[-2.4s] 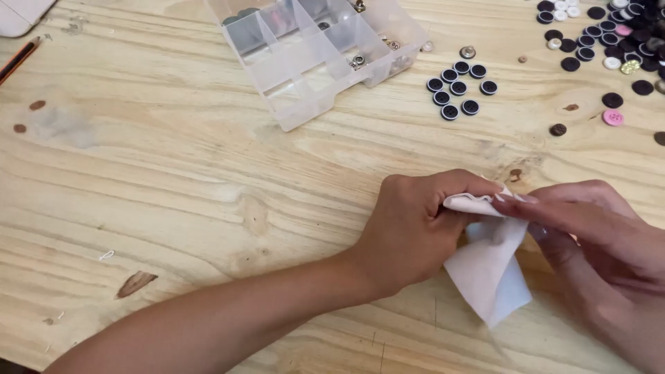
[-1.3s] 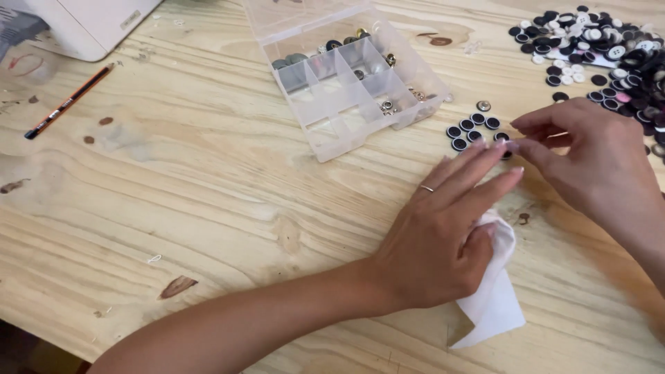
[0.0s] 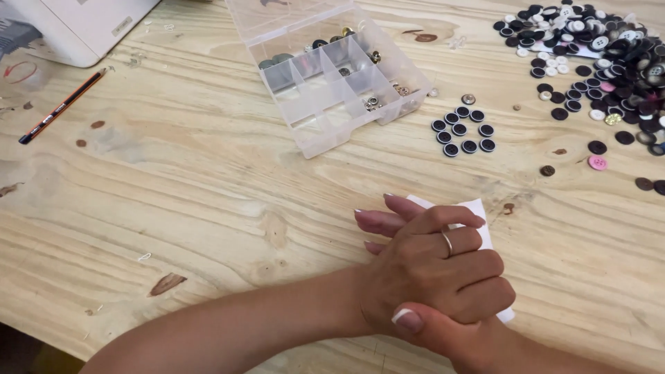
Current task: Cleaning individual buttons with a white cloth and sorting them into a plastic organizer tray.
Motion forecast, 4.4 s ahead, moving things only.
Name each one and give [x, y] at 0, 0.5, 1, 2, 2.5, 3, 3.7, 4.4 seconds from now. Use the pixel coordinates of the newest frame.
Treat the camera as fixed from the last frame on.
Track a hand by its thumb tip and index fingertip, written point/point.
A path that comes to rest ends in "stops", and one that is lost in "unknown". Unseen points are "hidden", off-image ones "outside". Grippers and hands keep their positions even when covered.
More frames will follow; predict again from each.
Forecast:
black button with white rim: [469, 146] [469, 146] [469, 146] [469, 146] [463, 145] [454, 139] [445, 134] [445, 134]
black button with white rim: [450, 150] [450, 150] [450, 150] [450, 149] [450, 148] [431, 141] stops
left hand: [484, 264]/[478, 293] [470, 228]/[528, 185] [522, 282]/[531, 284] [507, 271]/[514, 279] [502, 268]/[510, 277] [498, 268]/[496, 285] [496, 269]/[487, 291] [501, 272]/[495, 290]
right hand: [401, 313]/[378, 235] [502, 169]/[435, 163] [445, 162]/[441, 128] [421, 182]/[431, 138] [466, 187]/[458, 158] [470, 189]/[441, 146] [532, 132]/[479, 101] [494, 138]/[482, 123]

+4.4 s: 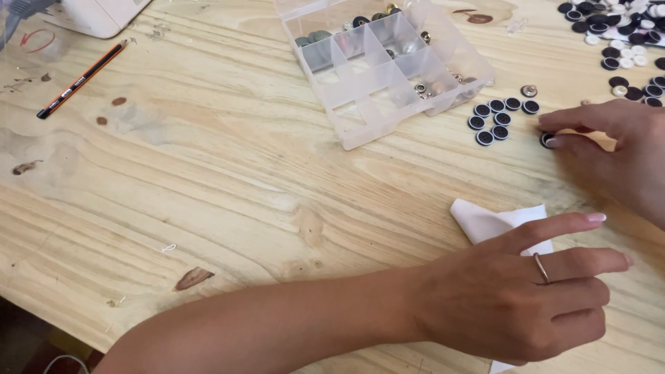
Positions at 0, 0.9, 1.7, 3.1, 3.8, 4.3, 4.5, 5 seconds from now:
white cloth: [499, 228] [499, 228] [541, 266] [548, 224] [540, 215] [518, 202] [535, 218] [521, 237]
black button with white rim: [548, 140] [522, 126] stops
black button with white rim: [544, 125] [525, 112] stops
black button with white rim: [655, 102] [655, 102] [655, 102] [655, 102] [644, 92] [560, 171] [576, 177] [584, 191]
left hand: [597, 302]/[576, 317] [474, 197]/[530, 182] [524, 201]/[550, 199] [529, 195]/[519, 171] [523, 161]/[525, 177] [473, 135]/[508, 154] [503, 205]/[533, 182] [535, 204]/[540, 178]
right hand: [556, 137]/[543, 119] [543, 236]/[532, 199] [536, 258]/[543, 239] [619, 186]/[603, 169] outside/[641, 96] [577, 223]/[564, 185] [592, 239]/[567, 194] [570, 223]/[557, 220]

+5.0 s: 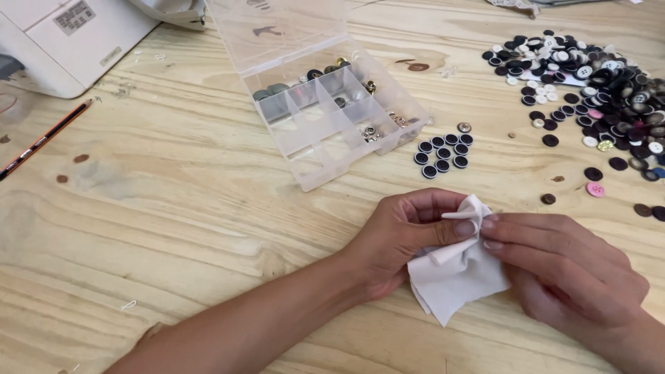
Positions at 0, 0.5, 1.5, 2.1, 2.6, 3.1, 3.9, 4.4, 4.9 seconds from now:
black button with white rim: [485, 225] [477, 227] [473, 209] [478, 215] [485, 210] [469, 217] [467, 213] [465, 210] [464, 198]
left hand: [471, 232]/[476, 206] [466, 222]/[475, 209] [471, 213]/[463, 202] [466, 207]/[459, 234] [473, 212]/[466, 239] [462, 205]/[477, 217] [454, 198]/[467, 211] [453, 195]/[462, 215] [451, 192]/[460, 215]
right hand: [500, 248]/[489, 246] [500, 241]/[485, 243] [501, 217]/[482, 214] [493, 220]/[484, 211] [503, 209]/[485, 194] [474, 221]/[469, 206] [465, 213]/[463, 206] [464, 206]/[467, 198] [471, 200]/[468, 184]

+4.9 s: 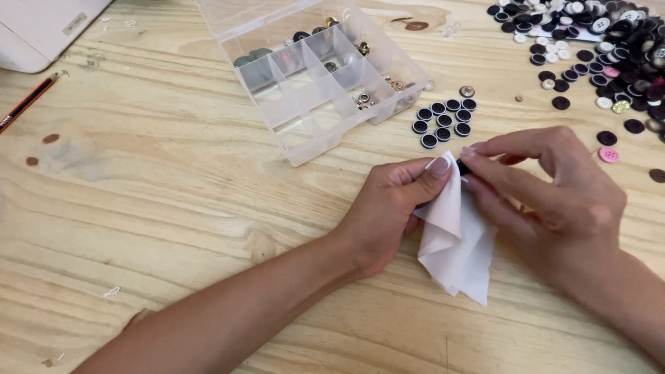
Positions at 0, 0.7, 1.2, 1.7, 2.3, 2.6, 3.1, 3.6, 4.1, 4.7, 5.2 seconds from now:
white cloth: [455, 233] [459, 233] [459, 231] [446, 222] [438, 216] [444, 211] [443, 214] [469, 243] [466, 237] stops
black button with white rim: [463, 167] [467, 168] [464, 179] hidden hidden hidden [452, 169] [514, 115] [474, 121] stops
black button with white rim: hidden hidden hidden hidden hidden hidden hidden hidden hidden [616, 53] [601, 38]
left hand: [449, 162]/[458, 188] [447, 162]/[457, 186] [447, 160]/[461, 183] [435, 153]/[460, 154] [434, 155]/[460, 163] [433, 155]/[449, 170] [433, 155]/[453, 167] [463, 175]/[440, 216] [451, 165]/[427, 210] stops
right hand: [470, 170]/[467, 153] [475, 170]/[470, 154] [465, 176]/[474, 171] [472, 197]/[444, 179] [455, 232]/[432, 197] [483, 227]/[448, 191] [469, 209]/[453, 177] [519, 119]/[519, 107] [589, 74]/[584, 45] [619, 46]/[614, 42] [608, 37]/[613, 25]

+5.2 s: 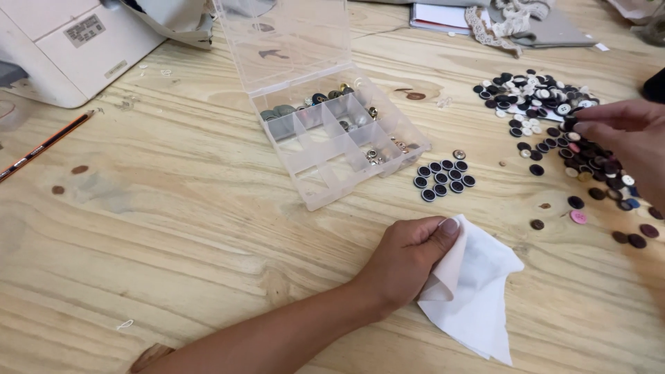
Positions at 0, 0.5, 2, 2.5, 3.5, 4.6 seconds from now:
white cloth: [471, 287] [468, 289] [470, 271] [458, 266] [454, 281] [454, 281]
black button with white rim: [570, 123] [453, 221] hidden hidden hidden hidden
left hand: [456, 222]/[435, 258] [451, 214]/[456, 241] [464, 245]/[459, 218] [459, 238]/[461, 219] [457, 231]/[460, 238] [471, 233]/[466, 244]
right hand: [576, 123]/[579, 114] [484, 246]/[460, 220] [540, 241]/[521, 232] [513, 246]/[488, 226] [495, 252]/[474, 226] [482, 249]/[470, 230]

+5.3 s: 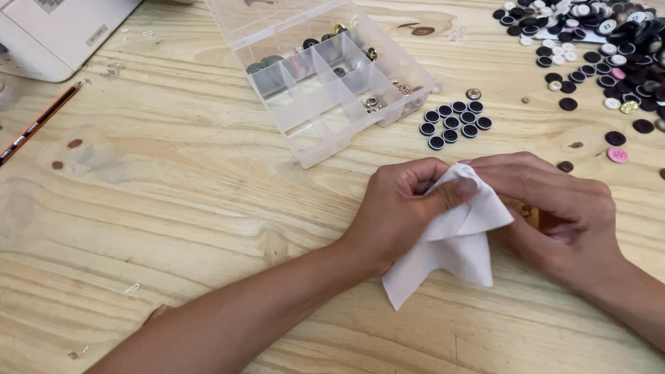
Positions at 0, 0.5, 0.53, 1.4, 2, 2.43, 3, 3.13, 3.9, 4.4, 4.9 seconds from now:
white cloth: [449, 231] [448, 237] [446, 237] [446, 201] [454, 209] [441, 212] [456, 219] [455, 221] [444, 217] [448, 227] [453, 231]
black button with white rim: hidden hidden hidden [457, 198] [446, 217] [434, 211] hidden hidden hidden hidden [478, 186]
left hand: [474, 185]/[466, 195] [477, 196]/[470, 186] [477, 192]/[470, 188] [449, 158]/[472, 138] [454, 153]/[499, 159] [433, 135]/[502, 175] [446, 143]/[486, 168] [453, 156]/[491, 178] [467, 193]/[473, 184] [467, 198]/[475, 197] [465, 203]/[478, 186]
right hand: [488, 199]/[469, 178] [483, 199]/[472, 175] [485, 199]/[471, 175] [463, 216]/[462, 207] [462, 203]/[457, 203] [455, 227]/[432, 211] [490, 183]/[484, 190] [489, 183]/[479, 182] [479, 195]/[469, 180] [479, 197]/[462, 168] [481, 189]/[479, 174]

